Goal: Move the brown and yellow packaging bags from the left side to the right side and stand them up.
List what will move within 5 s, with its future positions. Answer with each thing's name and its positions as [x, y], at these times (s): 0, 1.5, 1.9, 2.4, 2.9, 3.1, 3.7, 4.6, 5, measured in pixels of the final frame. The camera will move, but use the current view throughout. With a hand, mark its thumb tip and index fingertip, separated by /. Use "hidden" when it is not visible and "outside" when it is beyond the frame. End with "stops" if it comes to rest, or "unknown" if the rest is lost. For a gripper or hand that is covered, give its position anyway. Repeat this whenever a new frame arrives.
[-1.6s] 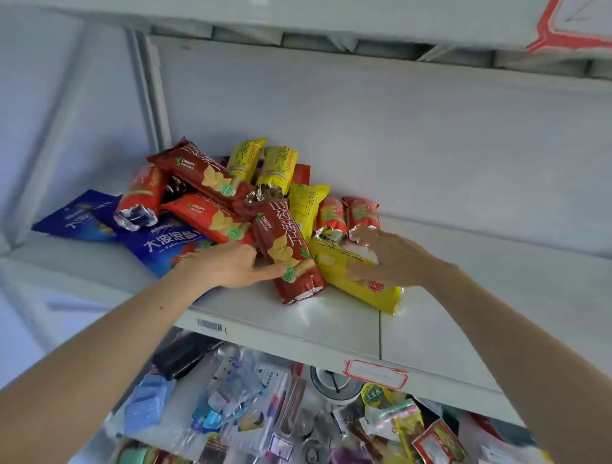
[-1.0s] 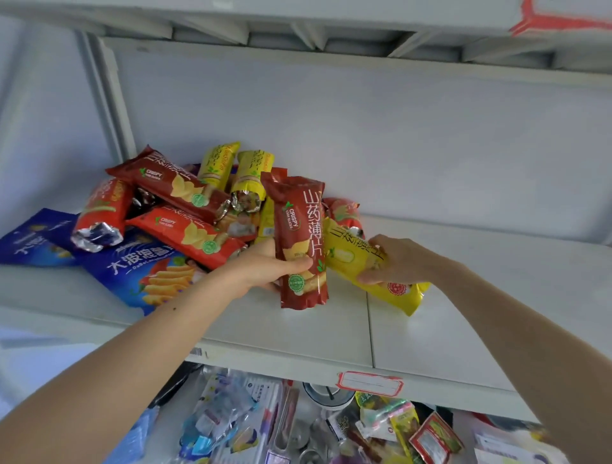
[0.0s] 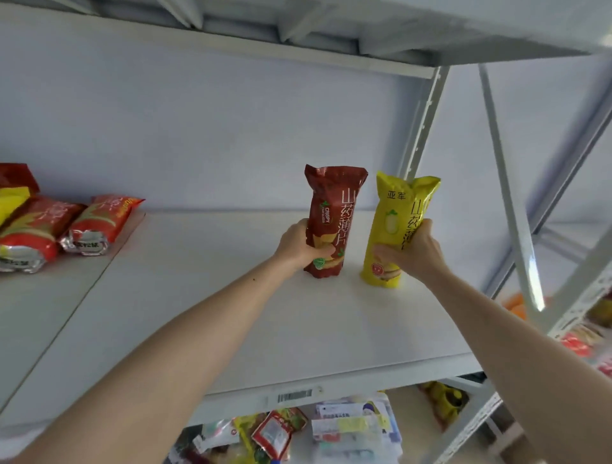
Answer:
brown yam chip bag: [331, 220] [342, 209] stops
yellow yam chip bag: [397, 230] [415, 189] stops
yellow yam chip bag: outside outside outside outside outside outside [104, 206] [133, 213] [299, 224]
yellow yam chip bag: [10, 203] [10, 203] [10, 203] outside [26, 187] [113, 181] [196, 218] [249, 220] [381, 236]
left hand: [337, 250]/[322, 227] [84, 242]/[67, 214] outside outside outside outside [133, 272]/[84, 212] [153, 271]/[141, 222] [310, 285]/[297, 241]
right hand: [375, 248]/[410, 233] [159, 212]/[187, 174] outside/[11, 193] outside outside/[9, 177] [49, 213]/[96, 174] [132, 243]/[207, 218] [205, 252]/[239, 229] [360, 275]/[384, 247]

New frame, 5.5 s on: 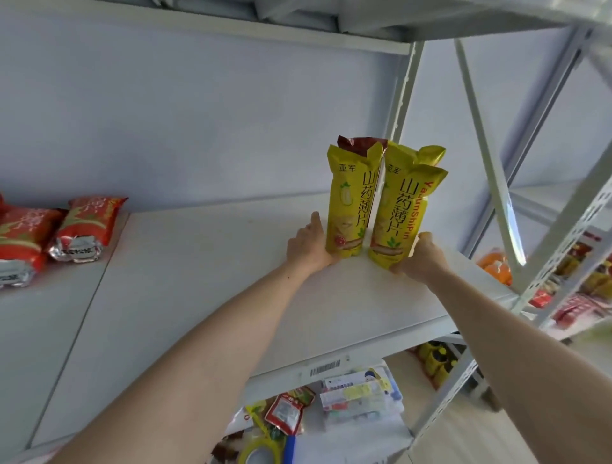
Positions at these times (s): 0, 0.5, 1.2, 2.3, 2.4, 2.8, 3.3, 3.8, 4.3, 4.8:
yellow yam chip bag: [351, 199] [313, 186] stops
yellow yam chip bag: [404, 210] [396, 200] stops
brown yam chip bag: outside outside outside outside outside [12, 180] [212, 212] [271, 220] [285, 217] [274, 221]
yellow yam chip bag: outside outside outside outside outside [80, 145] [284, 198] [327, 222] [358, 230] [298, 183]
left hand: [344, 255]/[313, 212] [186, 250]/[172, 214] outside outside outside outside [219, 246]/[204, 210] [278, 259]/[260, 219] [289, 263]/[268, 229] [146, 259]/[142, 216]
right hand: [392, 270]/[416, 247] [303, 288]/[326, 263] outside outside outside [64, 178]/[127, 147] [270, 217]/[313, 192] [309, 234]/[353, 202] [335, 238]/[401, 215] [208, 258]/[236, 243]

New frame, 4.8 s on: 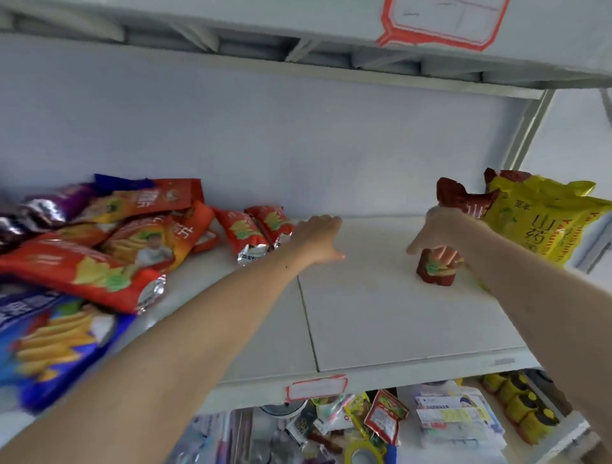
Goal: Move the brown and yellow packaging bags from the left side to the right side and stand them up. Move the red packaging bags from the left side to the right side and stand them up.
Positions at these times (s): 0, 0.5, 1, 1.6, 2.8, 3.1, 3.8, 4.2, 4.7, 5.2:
red yam chip bag: [242, 235] [242, 235] [245, 238] [251, 237] [399, 226] [405, 221] [400, 216] stops
red yam chip bag: [272, 225] [272, 225] [274, 227] [281, 204] [518, 259] [530, 259] [508, 256] stops
red yam chip bag: [84, 275] [84, 275] [84, 275] [84, 275] [84, 275] [84, 275] [84, 275] [84, 275] [79, 280] [123, 241]
left hand: [347, 254]/[339, 221] [159, 235]/[150, 212] [255, 222]/[230, 231] [268, 248]/[260, 247] [412, 264]/[380, 240] [411, 258]/[377, 231] [286, 223]/[286, 203] [100, 226]/[86, 195] outside [22, 215]/outside
right hand: [410, 256]/[432, 247] [257, 227]/[266, 212] [262, 214]/[279, 208] [267, 210]/[290, 205] [489, 280]/[536, 258] [494, 278]/[546, 259] [395, 278]/[412, 253] [202, 234]/[215, 210] [43, 286]/[85, 249] [110, 245]/[121, 224]

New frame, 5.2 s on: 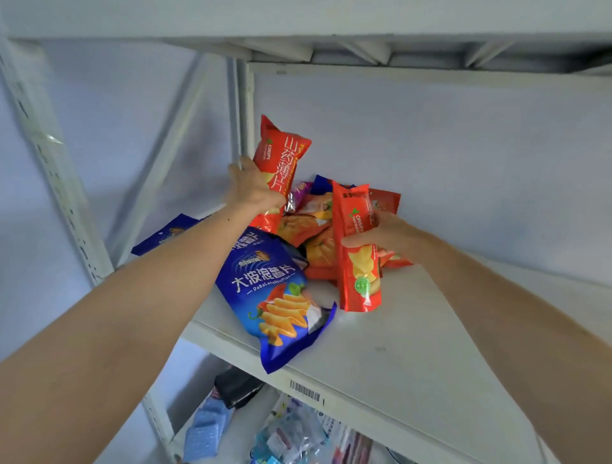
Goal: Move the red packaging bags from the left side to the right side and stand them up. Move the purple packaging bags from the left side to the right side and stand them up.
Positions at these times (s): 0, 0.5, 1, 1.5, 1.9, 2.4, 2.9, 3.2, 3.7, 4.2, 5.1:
red yam chip bag: [275, 174] [473, 210] [562, 257] [570, 254] stops
red yam chip bag: [357, 248] [553, 270] outside outside outside stops
purple yam chip bag: [260, 208] [260, 208] [260, 208] [260, 208] [260, 208] [260, 208] [260, 207] [263, 208] [293, 150] [473, 220] outside
purple yam chip bag: [297, 195] [297, 195] [297, 195] [297, 195] [297, 195] [297, 195] [289, 201] [290, 201] [336, 154] [545, 240] outside
left hand: [288, 204]/[251, 162] [483, 249]/[445, 208] [579, 295]/[527, 249] [535, 292]/[488, 239] [398, 234]/[371, 198] [266, 193]/[243, 180] [248, 190]/[236, 187] [262, 189]/[252, 204] [291, 156]/[273, 146] [488, 273]/[473, 231] outside
right hand: [342, 246]/[348, 229] [525, 269]/[581, 251] [599, 274]/outside [585, 267]/outside [458, 225]/[506, 199] [321, 184]/[339, 161] [272, 179]/[306, 175] [274, 186]/[300, 185] [329, 177]/[359, 160] [517, 289]/[592, 258] outside

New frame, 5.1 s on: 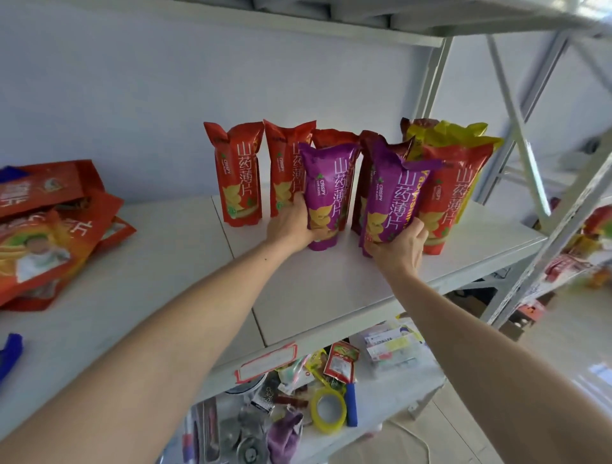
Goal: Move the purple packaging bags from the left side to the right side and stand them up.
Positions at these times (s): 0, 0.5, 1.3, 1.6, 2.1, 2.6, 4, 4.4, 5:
red yam chip bag: [237, 173] [237, 173] [237, 173] [237, 173] [239, 170] [260, 171] [256, 175] stops
purple yam chip bag: [326, 194] [330, 196] [330, 196] [330, 196] [330, 196] [334, 183] hidden hidden hidden
flat orange potato chip bag: [33, 191] [33, 191] [33, 191] [33, 191] [33, 191] [33, 191] [33, 191] [34, 195] [126, 201]
left hand: [336, 231]/[310, 197] [294, 252]/[277, 215] outside [115, 221]/[100, 182] [276, 209]/[222, 155] [293, 222]/[260, 179] outside outside outside
right hand: [365, 239]/[408, 222] [342, 263]/[389, 244] [51, 223]/[90, 203] [166, 227]/[189, 204] [330, 233]/[301, 216] [336, 245]/[314, 231] outside outside/[3, 213] outside/[17, 209]

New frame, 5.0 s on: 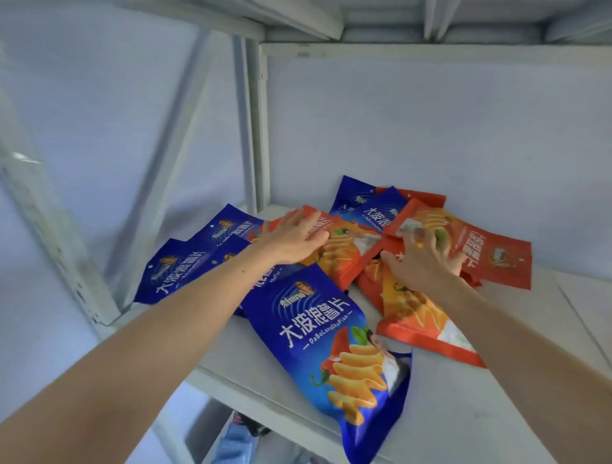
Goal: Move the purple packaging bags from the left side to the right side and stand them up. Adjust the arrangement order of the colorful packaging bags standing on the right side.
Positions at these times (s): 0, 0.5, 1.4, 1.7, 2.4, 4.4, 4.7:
flat orange potato chip bag: [459, 244] [498, 274] [498, 274] [498, 274] [498, 274] hidden hidden
left hand: [330, 232]/[320, 210] [325, 247]/[296, 238] [596, 320]/[545, 283] outside unknown
right hand: [381, 250]/[403, 230] [348, 250]/[360, 230] outside outside unknown

